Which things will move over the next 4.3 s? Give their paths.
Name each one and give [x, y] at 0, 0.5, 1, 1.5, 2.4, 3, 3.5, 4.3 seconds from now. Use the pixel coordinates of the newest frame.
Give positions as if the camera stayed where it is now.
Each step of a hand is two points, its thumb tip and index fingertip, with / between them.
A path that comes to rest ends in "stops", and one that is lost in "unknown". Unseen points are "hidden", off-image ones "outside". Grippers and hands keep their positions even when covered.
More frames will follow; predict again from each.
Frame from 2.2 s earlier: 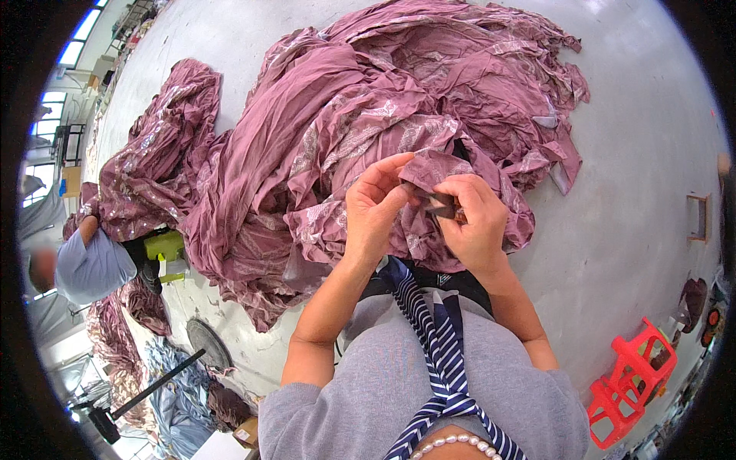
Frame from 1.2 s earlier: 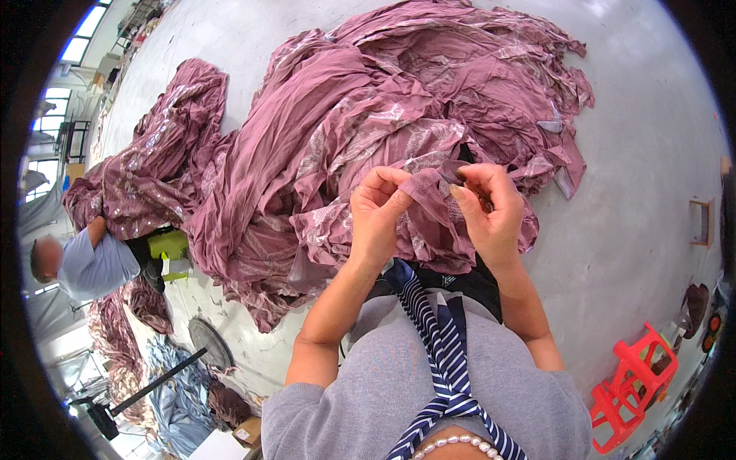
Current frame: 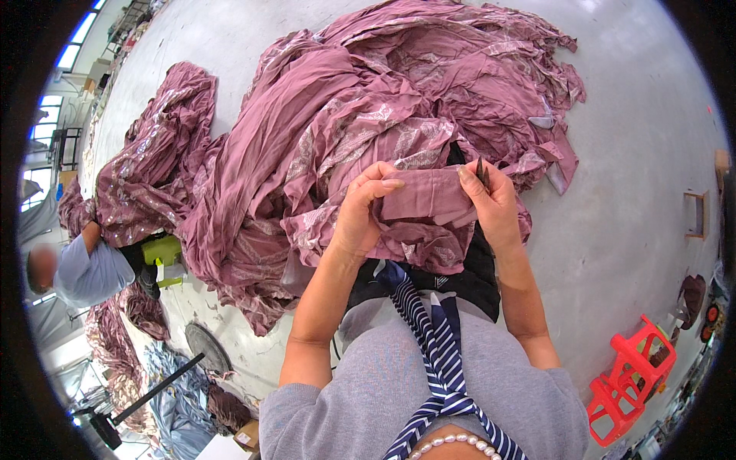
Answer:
thread snips: [483, 176] [463, 224] [483, 150] [449, 171] [483, 177] [491, 187] [452, 207] [488, 183]
pink patterned garment: [351, 170] [346, 169] [357, 160] [351, 162] [368, 164] [360, 171] stops
left hand: [390, 186]/[390, 181] [402, 226]/[399, 224] [382, 199]/[372, 177] [397, 154]/[389, 133] [424, 225]/[419, 224] [408, 180]/[404, 153] [405, 186]/[405, 153] [428, 199]/[435, 199]
right hand: [461, 171]/[460, 185] [444, 223]/[451, 224] [466, 144]/[469, 143] [436, 181]/[442, 180] [465, 176]/[460, 181] [476, 181]/[477, 168] [441, 202]/[444, 199] [458, 176]/[459, 185]

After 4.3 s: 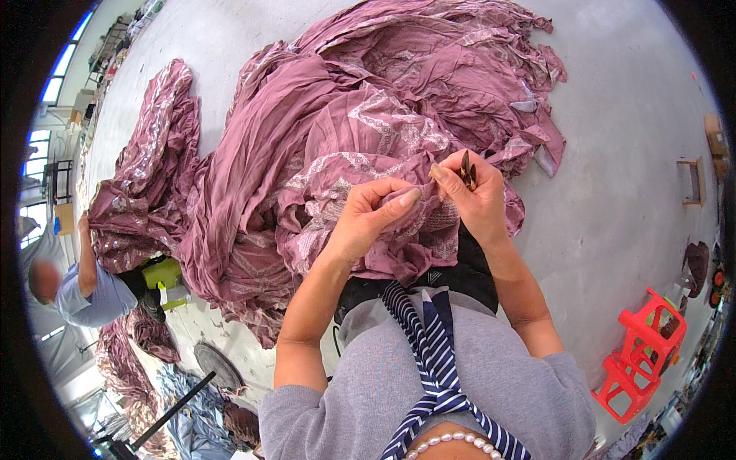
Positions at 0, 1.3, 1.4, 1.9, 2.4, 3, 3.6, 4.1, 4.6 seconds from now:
thread snips: [468, 174] [436, 187] [447, 185] [463, 167] [446, 193] [455, 193] [426, 203] [424, 206] [515, 160]
left hand: [410, 196]/[417, 195] [394, 173]/[404, 183] [392, 170]/[401, 183] [388, 176]/[401, 185] [369, 208]/[366, 198] [366, 213]/[363, 215] [365, 214]/[361, 217] [372, 214]/[364, 216] [396, 249]/[399, 197]
right hand: [437, 170]/[439, 178] [433, 191]/[440, 182] [440, 185]/[445, 180] [438, 155]/[435, 150] [436, 194]/[430, 185] [439, 204]/[450, 180] [421, 216]/[428, 189] [418, 213]/[427, 192] [509, 150]/[507, 143]

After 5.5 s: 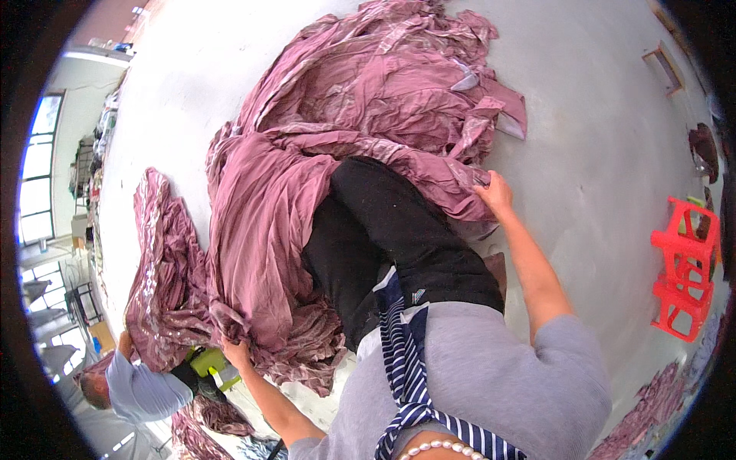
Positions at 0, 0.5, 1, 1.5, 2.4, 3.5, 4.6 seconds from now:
thread snips: [483, 179] [526, 125] [401, 308] [406, 290] [405, 239] [340, 264] [342, 263]
pink patterned garment: [262, 242] [260, 239] [210, 313] stops
pink patterned garment: [420, 167] [401, 154] [324, 212] [305, 245] [285, 276] [288, 256] [286, 258]
left hand: [237, 340]/[219, 334] [216, 317]/[199, 312] [250, 267]/[265, 246] [255, 291]/[256, 268] [357, 300]/[360, 285] [317, 283]/[309, 273] [325, 281]/[316, 271]
right hand: [474, 186]/[489, 174] [504, 122]/[496, 118] [404, 327]/[392, 322] [407, 305]/[395, 297] [387, 223]/[389, 230] [340, 271]/[339, 252] [344, 274]/[342, 252]

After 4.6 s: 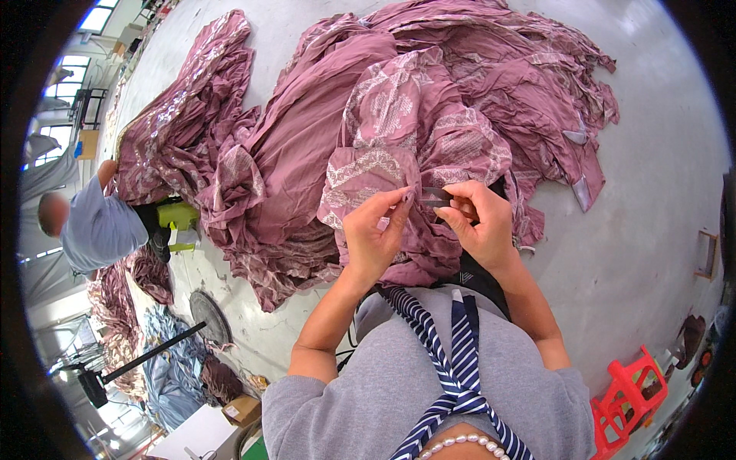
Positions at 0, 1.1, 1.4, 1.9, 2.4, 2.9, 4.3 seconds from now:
thread snips: [444, 199] [433, 208] [440, 208] [470, 178] [473, 174] [446, 192] [478, 227]
left hand: [406, 205]/[406, 189] [399, 196]/[407, 188] [411, 201]/[414, 197] [394, 206]/[391, 205] [399, 196]/[389, 195] [410, 195]/[401, 195] [361, 238]/[363, 222]
right hand: [438, 210]/[451, 189] [422, 214]/[430, 200] [427, 209]/[433, 203] [451, 179]/[451, 187] [456, 173]/[466, 166] [441, 202]/[457, 187] [463, 230]/[467, 224]

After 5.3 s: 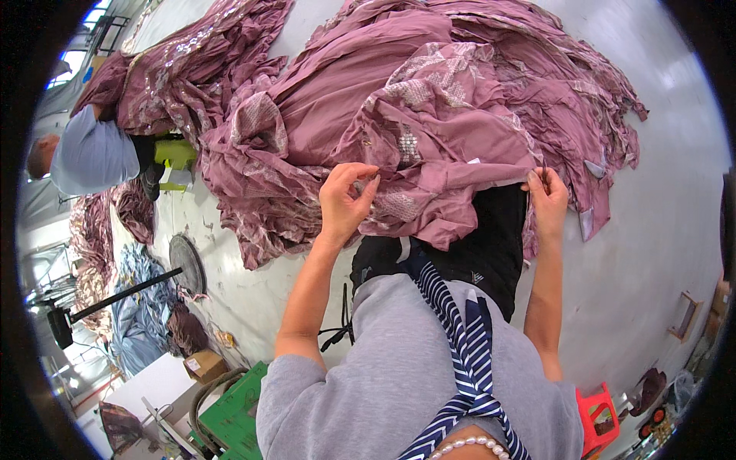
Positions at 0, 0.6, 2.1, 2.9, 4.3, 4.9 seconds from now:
thread snips: [545, 182] [545, 185] [456, 162] [447, 152] [454, 170] [480, 173]
left hand: [376, 181]/[373, 169] [378, 169]/[378, 164] [397, 151]/[398, 129] [416, 129]/[415, 141] [397, 170]/[383, 157] [358, 158]/[356, 149]
right hand: [529, 171]/[528, 176] [530, 176]/[530, 182] [436, 174]/[434, 158] [449, 155]/[456, 148] [447, 182]/[454, 161] [474, 175]/[477, 158]

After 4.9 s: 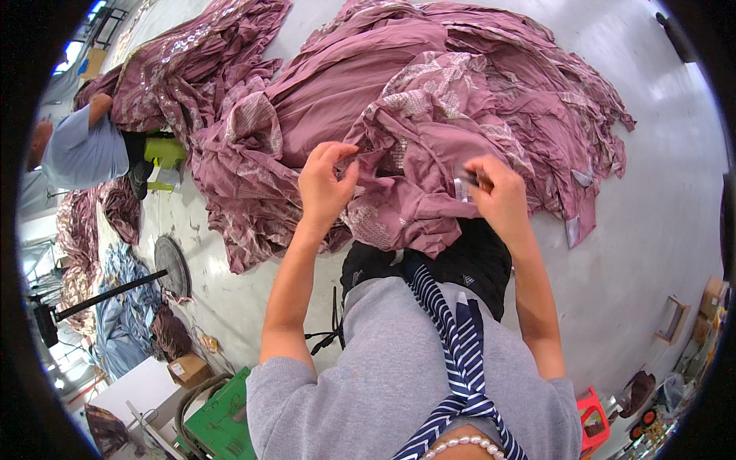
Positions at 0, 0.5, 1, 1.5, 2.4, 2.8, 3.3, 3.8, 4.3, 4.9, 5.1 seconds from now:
thread snips: [473, 179] [450, 162] [442, 173] [460, 141] [449, 149] [467, 145] [597, 188] [530, 185] [488, 127] [408, 207] [439, 194]
pink patterned garment: [423, 155] [426, 148] [430, 140] [430, 139] [432, 137] [431, 137] [439, 148] [446, 152] [423, 145] [416, 144] [417, 144]
left hand: [353, 161]/[352, 152] [415, 148]/[420, 148] [427, 157]/[428, 156] [433, 169]/[429, 171] [438, 171]/[430, 176] [437, 171]/[430, 176] [432, 157]/[427, 162] [433, 157]/[436, 156] [406, 165]/[414, 168] [403, 161]/[405, 170] [404, 158]/[409, 167]
right hand: [467, 181]/[470, 164] [453, 170]/[455, 155] [446, 177]/[442, 159] [448, 141]/[444, 133] [448, 155]/[458, 143] [447, 151]/[455, 132] [621, 171]/[612, 171] [515, 173]/[510, 175] [475, 131]/[475, 129] [403, 208]/[402, 192] [412, 200]/[421, 190]

